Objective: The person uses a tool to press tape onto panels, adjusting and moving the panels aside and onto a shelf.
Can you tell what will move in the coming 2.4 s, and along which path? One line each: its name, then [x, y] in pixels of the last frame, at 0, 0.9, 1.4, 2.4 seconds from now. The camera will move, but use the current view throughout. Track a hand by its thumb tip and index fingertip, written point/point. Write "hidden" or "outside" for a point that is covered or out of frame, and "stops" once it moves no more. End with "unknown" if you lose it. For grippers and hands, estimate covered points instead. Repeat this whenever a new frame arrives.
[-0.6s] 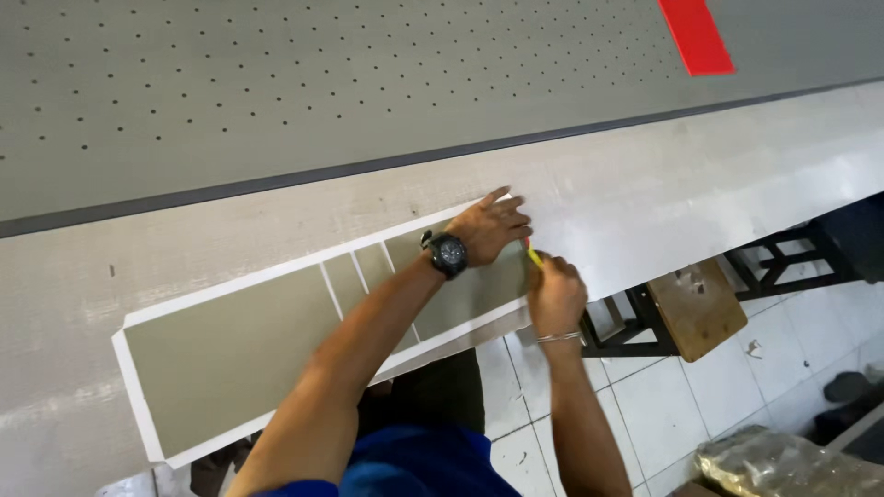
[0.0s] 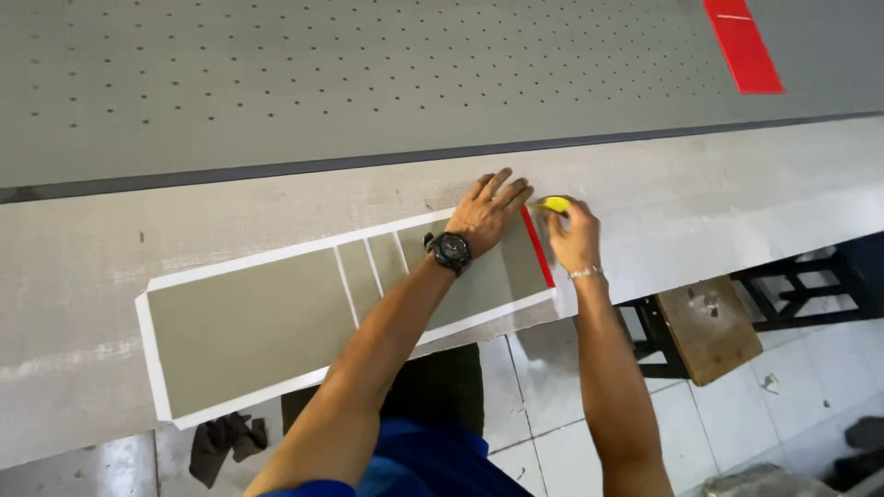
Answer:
gray panel with white edges: [345, 306] [324, 327] [328, 322] [332, 319]
yellow pressing tool: [554, 204] [544, 275] [534, 214] [507, 251]
left hand: [510, 208]/[527, 196] [488, 246]/[497, 236] [453, 291]/[419, 240] [457, 281]/[431, 259]
right hand: [546, 213]/[548, 203] [540, 278]/[544, 273] [532, 228]/[533, 221] [506, 256]/[501, 246]

